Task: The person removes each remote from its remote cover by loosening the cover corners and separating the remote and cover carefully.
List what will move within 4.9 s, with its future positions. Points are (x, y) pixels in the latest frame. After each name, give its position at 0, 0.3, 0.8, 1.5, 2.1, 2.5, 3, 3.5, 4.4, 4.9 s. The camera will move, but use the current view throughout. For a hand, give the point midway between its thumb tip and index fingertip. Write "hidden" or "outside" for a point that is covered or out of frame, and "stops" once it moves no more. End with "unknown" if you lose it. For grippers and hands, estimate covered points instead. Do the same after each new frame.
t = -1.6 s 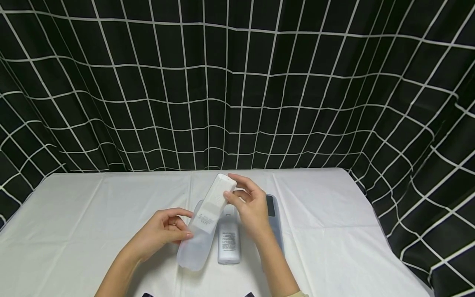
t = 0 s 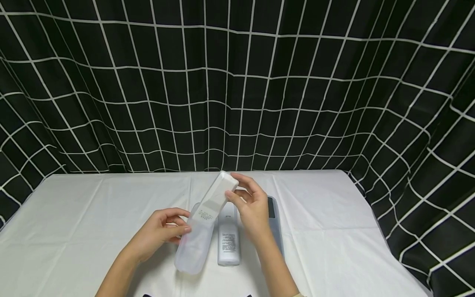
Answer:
small white remote: (215, 200) (216, 198) (218, 194) (219, 198) (209, 211) (204, 218) (202, 224) (200, 228) (195, 229) (192, 230)
translucent silicone remote cover: (194, 243) (194, 242) (191, 241) (182, 229) (165, 227) (157, 229) (151, 230) (134, 230) (106, 232) (93, 235)
left hand: (206, 216) (206, 216) (204, 215) (192, 208) (177, 207) (171, 208) (164, 210) (152, 210) (123, 209) (113, 214)
right hand: (239, 182) (241, 180) (245, 177) (244, 179) (233, 187) (226, 192) (222, 197) (219, 201) (214, 202) (210, 204)

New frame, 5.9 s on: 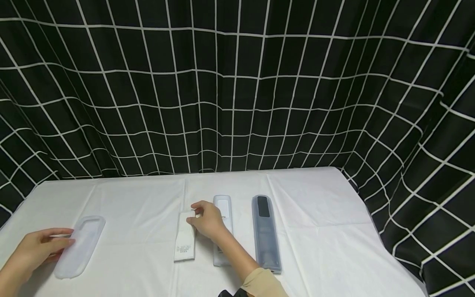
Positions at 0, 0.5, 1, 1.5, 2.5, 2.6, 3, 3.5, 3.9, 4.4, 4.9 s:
left hand: (98, 229) (97, 229) (107, 218) (140, 211) (181, 199) (184, 198) (196, 195) (210, 195) (219, 196) (226, 198) (228, 202)
right hand: (204, 207) (206, 205) (213, 201) (224, 197) (240, 194) (241, 194) (242, 194) (243, 195) (241, 197) (240, 199) (240, 201)

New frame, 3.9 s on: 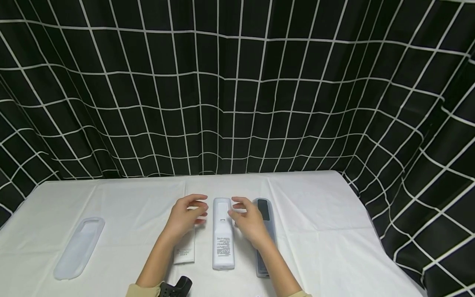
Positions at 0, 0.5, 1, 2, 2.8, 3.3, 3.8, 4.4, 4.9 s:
long white remote in translucent cover: (223, 233) (223, 232) (223, 231) (223, 231) (220, 231) (217, 230) (213, 229) (211, 225) (211, 223)
left hand: (219, 198) (226, 201) (228, 204) (228, 201) (228, 193) (229, 190) (229, 188) stops
right hand: (241, 200) (240, 201) (240, 204) (241, 202) (243, 194) (243, 189) (244, 186) stops

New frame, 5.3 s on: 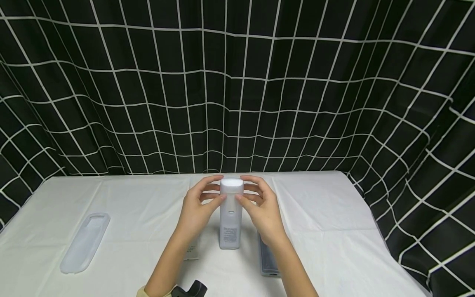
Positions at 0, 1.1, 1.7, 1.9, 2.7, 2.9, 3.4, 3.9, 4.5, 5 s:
left hand: (235, 183) (236, 183) (236, 185) (236, 185) (240, 187) (239, 188) (239, 188) (240, 190) stops
right hand: (249, 183) (248, 183) (249, 182) (249, 182) (254, 184) (254, 184) (255, 187) (258, 191) (257, 189) (257, 187)

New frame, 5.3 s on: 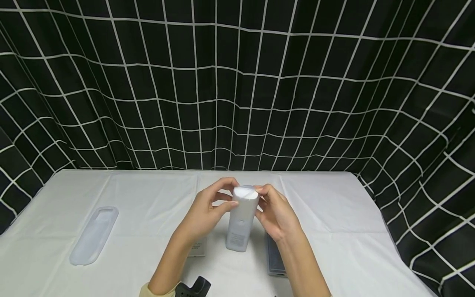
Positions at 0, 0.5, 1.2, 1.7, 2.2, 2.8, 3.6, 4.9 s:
left hand: (249, 190) (248, 189) (249, 188) (251, 192) (247, 192) (245, 188) (243, 183) (240, 182)
right hand: (266, 188) (262, 186) (260, 187) (263, 186) (258, 186) (257, 189) (256, 191) (254, 194)

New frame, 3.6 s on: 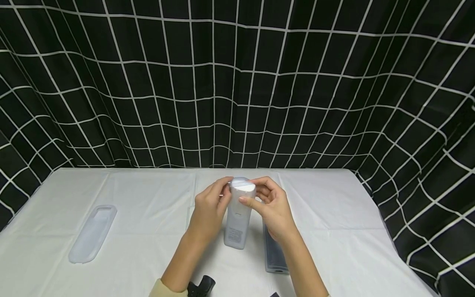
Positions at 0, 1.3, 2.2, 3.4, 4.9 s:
long white remote in translucent cover: (239, 214) (238, 214) (238, 214) (238, 214) (238, 203)

